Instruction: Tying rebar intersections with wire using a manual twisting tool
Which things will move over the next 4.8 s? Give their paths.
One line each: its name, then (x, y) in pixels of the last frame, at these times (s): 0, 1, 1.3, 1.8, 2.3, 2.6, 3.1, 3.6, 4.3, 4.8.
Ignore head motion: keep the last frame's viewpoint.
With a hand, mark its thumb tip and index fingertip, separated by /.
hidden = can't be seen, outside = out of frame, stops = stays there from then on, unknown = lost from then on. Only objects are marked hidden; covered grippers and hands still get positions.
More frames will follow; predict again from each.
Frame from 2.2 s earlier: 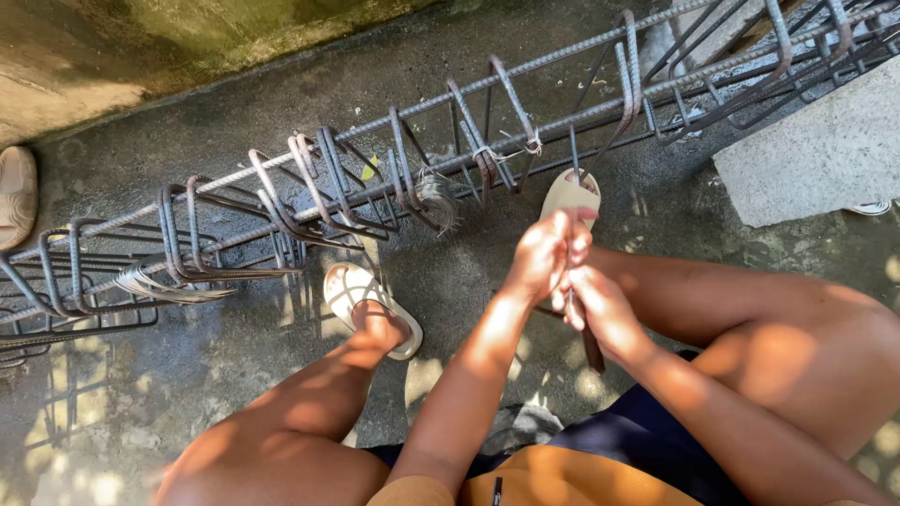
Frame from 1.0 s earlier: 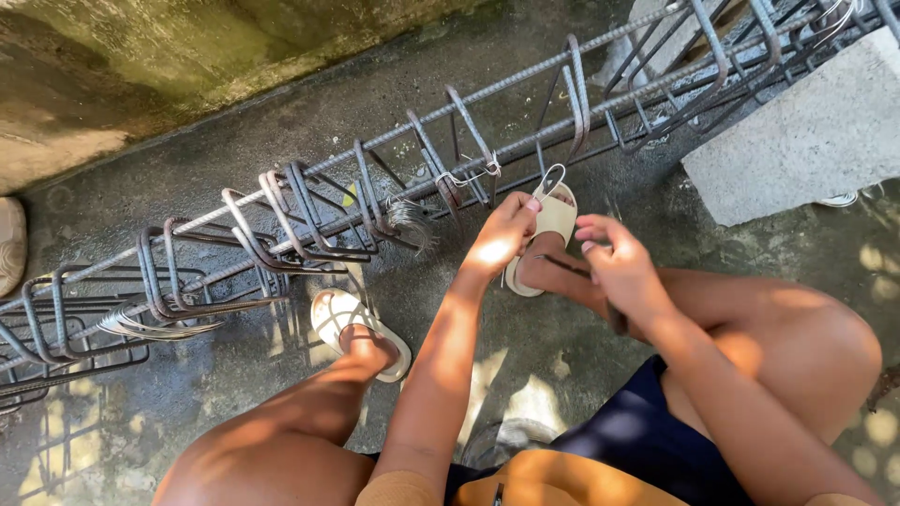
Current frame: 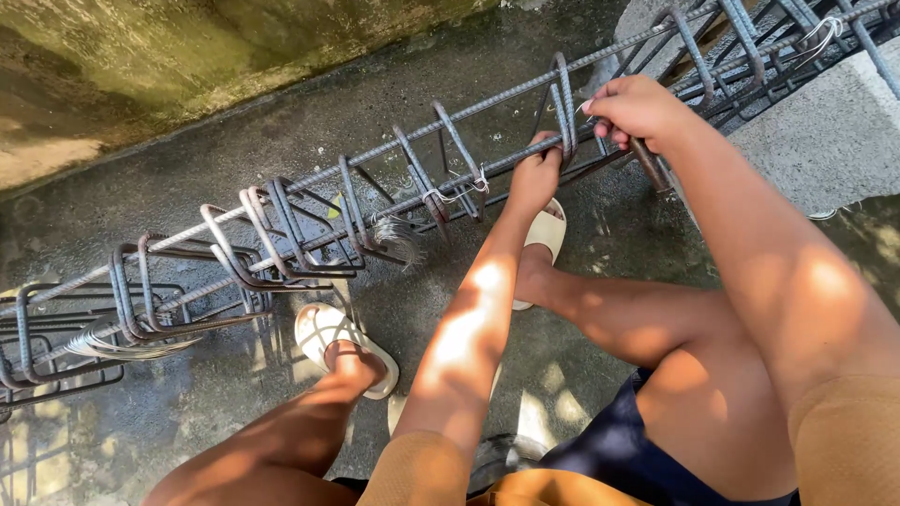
T-handled metal twisting hook: (640, 155) (633, 168) hidden hidden hidden hidden hidden (676, 222) (658, 327) (703, 258)
folded piece of tie wire: (579, 112) (566, 114) (562, 121) (557, 134) (551, 148) (574, 118) (580, 127) (569, 146) (558, 178) (567, 171)
left hand: (556, 148)/(565, 142) (531, 174)/(538, 189) (539, 152)/(533, 175) (551, 137)/(542, 158) (548, 162)/(532, 169) (548, 155)/(543, 140) (562, 146)/(541, 142) (560, 162)/(549, 149) (622, 311)/(624, 298) (573, 200)/(557, 198)
right hand: (589, 109)/(588, 115) (570, 136)/(575, 133) (540, 174)/(555, 152) (522, 191)/(540, 167) (525, 201)/(546, 168) (531, 197)/(548, 162) (531, 198)/(547, 169) (676, 236)/(677, 207) (701, 425)/(692, 316) (819, 360)/(779, 297)

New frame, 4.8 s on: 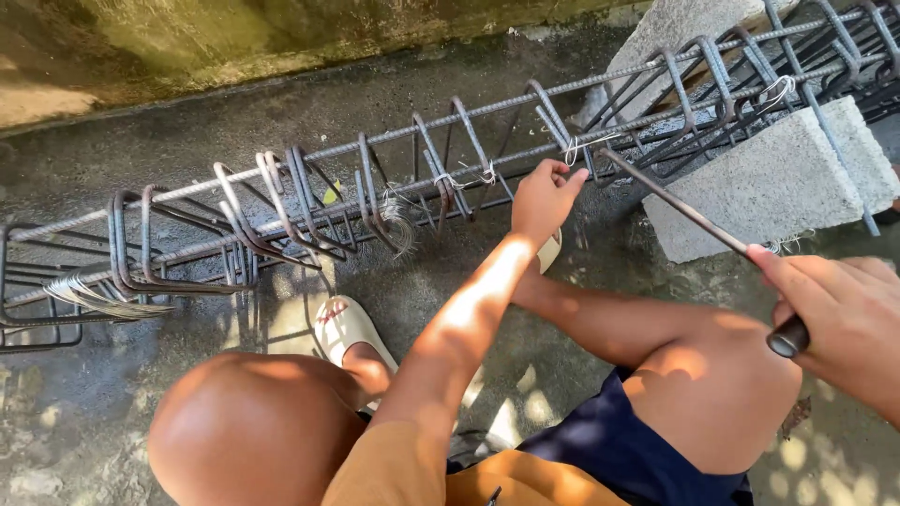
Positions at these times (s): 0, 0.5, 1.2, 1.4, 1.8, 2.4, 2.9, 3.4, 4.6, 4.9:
T-handled metal twisting hook: (696, 219) (691, 185) (616, 64) (581, 51) (574, 47) (580, 69) (712, 152) (696, 164) (635, 151) (645, 147)
folded piece of tie wire: (578, 149) (585, 122) (582, 130) (573, 127) (580, 121) (577, 121) (590, 126) (588, 124) (584, 125) (584, 131)
left hand: (581, 175)/(564, 176) (571, 143)/(568, 148) (565, 146)/(564, 143) (559, 140)/(556, 133) (574, 141)/(571, 131) (571, 138)/(566, 127) (572, 142)/(568, 128) (566, 139)/(566, 126) (561, 141)/(565, 125) (563, 147)/(567, 132)
right hand: (786, 307)/(759, 249) (778, 238)/(738, 192) (615, 136)/(604, 114) (596, 125)/(591, 110) (594, 120)/(595, 113) (598, 125)/(601, 115) (743, 273)/(765, 223) (745, 192)/(769, 183) (681, 151)/(684, 151) (708, 150)/(709, 152)

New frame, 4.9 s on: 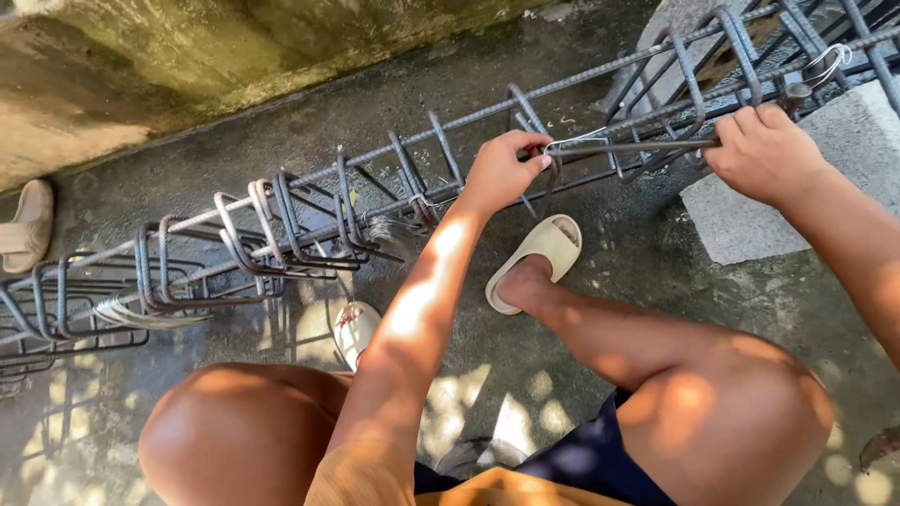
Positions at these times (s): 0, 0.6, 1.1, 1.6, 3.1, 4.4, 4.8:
T-handled metal twisting hook: (654, 146) (667, 185) (637, 208) (580, 250) (692, 73) (623, 210) (639, 216)
folded piece of tie wire: (564, 143) (573, 137) (580, 132) (581, 137) (577, 147) (566, 160) (565, 161)
left hand: (542, 162)/(548, 144) (551, 154)/(552, 138) (556, 151)/(561, 131) (554, 149)/(572, 130) (572, 159)/(573, 129) (561, 166)/(566, 133) (578, 168)/(563, 135)
right hand: (731, 147)/(733, 149) (741, 275)/(744, 206) (706, 285)/(715, 276) (642, 377)/(592, 360) outside/(784, 6) (695, 244)/(652, 236) (698, 237)/(680, 244)

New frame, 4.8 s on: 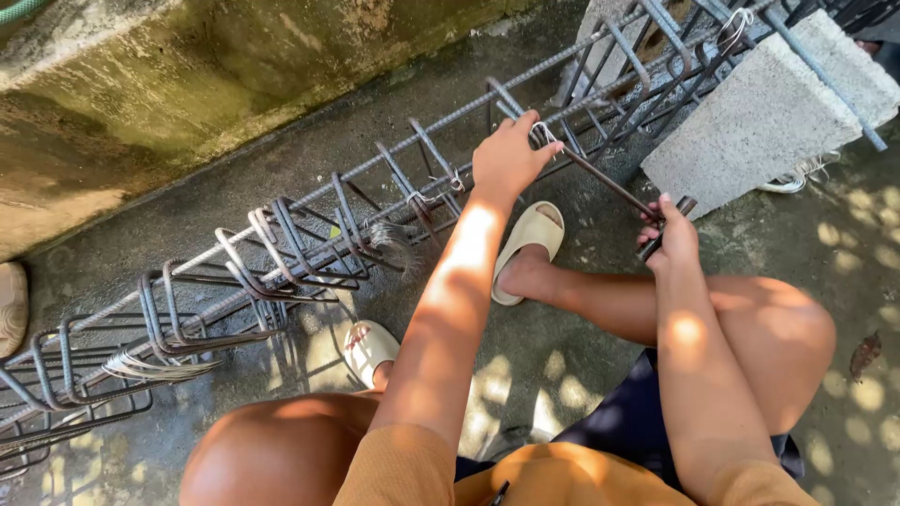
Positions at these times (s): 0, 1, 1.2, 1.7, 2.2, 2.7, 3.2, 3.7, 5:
T-handled metal twisting hook: (615, 187) (615, 193) (579, 188) (561, 142) (575, 145) (641, 119) (639, 119) (630, 130) (579, 164)
rectangular rebar stirrup: (435, 152) (435, 152) (435, 152) (435, 152) (435, 152) (425, 159) (452, 145) (456, 158) (456, 158)
left hand: (555, 146)/(535, 121) (546, 148)/(528, 110) (542, 163)/(512, 106) (534, 158)/(518, 113) (509, 146)/(500, 122) (437, 163)/(428, 176) (458, 146)/(451, 163) (393, 164)/(374, 185) (408, 265)/(369, 255)
right hand: (670, 194)/(656, 204) (623, 268)/(626, 229) (577, 249)/(591, 220) (554, 218)/(574, 189) (601, 219)/(603, 185) (712, 184)/(701, 169) (712, 189)/(704, 175) (709, 195)/(695, 180) (678, 226)/(662, 212)

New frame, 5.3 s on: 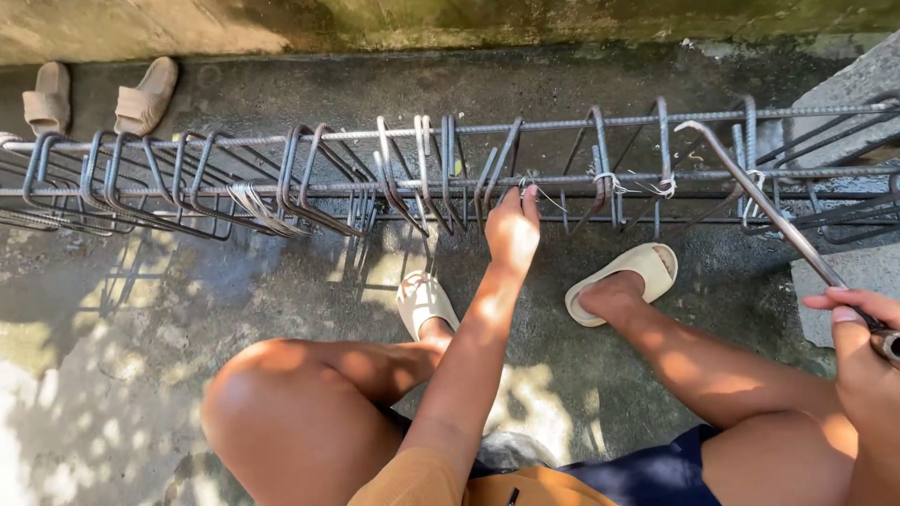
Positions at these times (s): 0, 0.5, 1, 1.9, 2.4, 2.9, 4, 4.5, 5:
T-handled metal twisting hook: (780, 222) (746, 215) (733, 217) (725, 234) (717, 236) (735, 240) (661, 222) (566, 251) (558, 267)
rectangular rebar stirrup: (499, 164) (500, 165) (497, 157) (537, 157) (535, 159) (510, 156) stops
bundle of thin grey tie wires: (529, 194) (543, 220) (528, 222) (532, 220) (532, 220) (539, 198) (523, 210) stops
left hand: (531, 191)/(527, 206) (533, 195)/(543, 200) (504, 183)/(508, 191) (540, 148)/(524, 170) (537, 147)/(525, 177) (539, 198)/(533, 213) (393, 150)/(393, 147) (412, 152)/(402, 164) (479, 162)/(466, 174)
right hand: (847, 316)/(835, 296) (816, 295)/(806, 284) (799, 295)/(783, 284) (788, 302)/(773, 289) (778, 312)/(766, 298) (798, 315)/(785, 299) (734, 275)/(719, 260) (643, 288)/(612, 267) (624, 298)/(595, 282)

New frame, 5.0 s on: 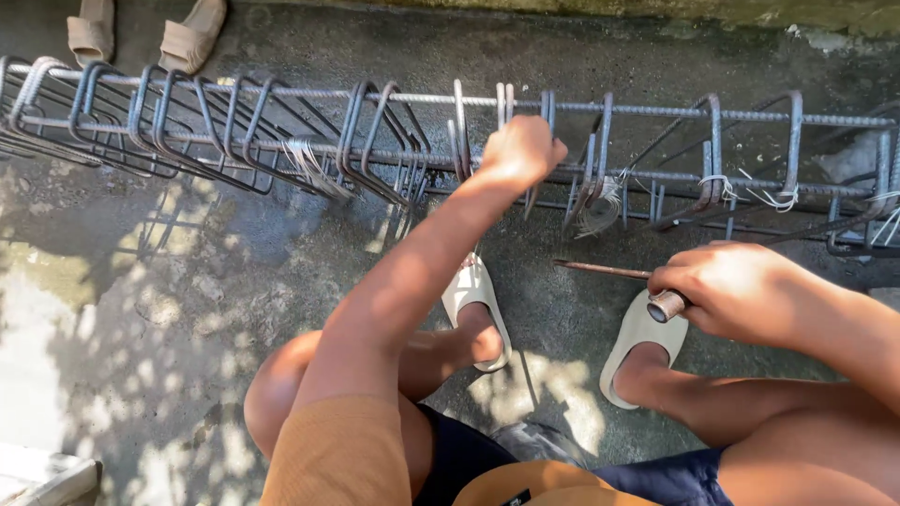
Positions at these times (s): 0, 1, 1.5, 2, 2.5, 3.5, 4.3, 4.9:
T-handled metal twisting hook: (626, 273) (667, 268) (655, 268) (653, 274) (668, 278) (591, 329) (594, 320) (665, 220)
folded piece of tie wire: hidden hidden (284, 151) (144, 71) (315, 142) (626, 270) (626, 262) (615, 177)
left hand: (552, 147)/(534, 158) (260, 146)/(256, 153) (278, 142)/(288, 152) (138, 74)/(151, 56) (491, 42)/(506, 57) (585, 169)/(590, 223) (606, 181)/(614, 211) (535, 171)/(581, 168)
right hand: (696, 317)/(666, 295) (738, 312)/(713, 289) (726, 308)/(704, 289) (718, 314)/(704, 302) (724, 318)/(708, 301) (594, 326)/(618, 315) (618, 307)/(619, 294) (699, 220)/(701, 217)

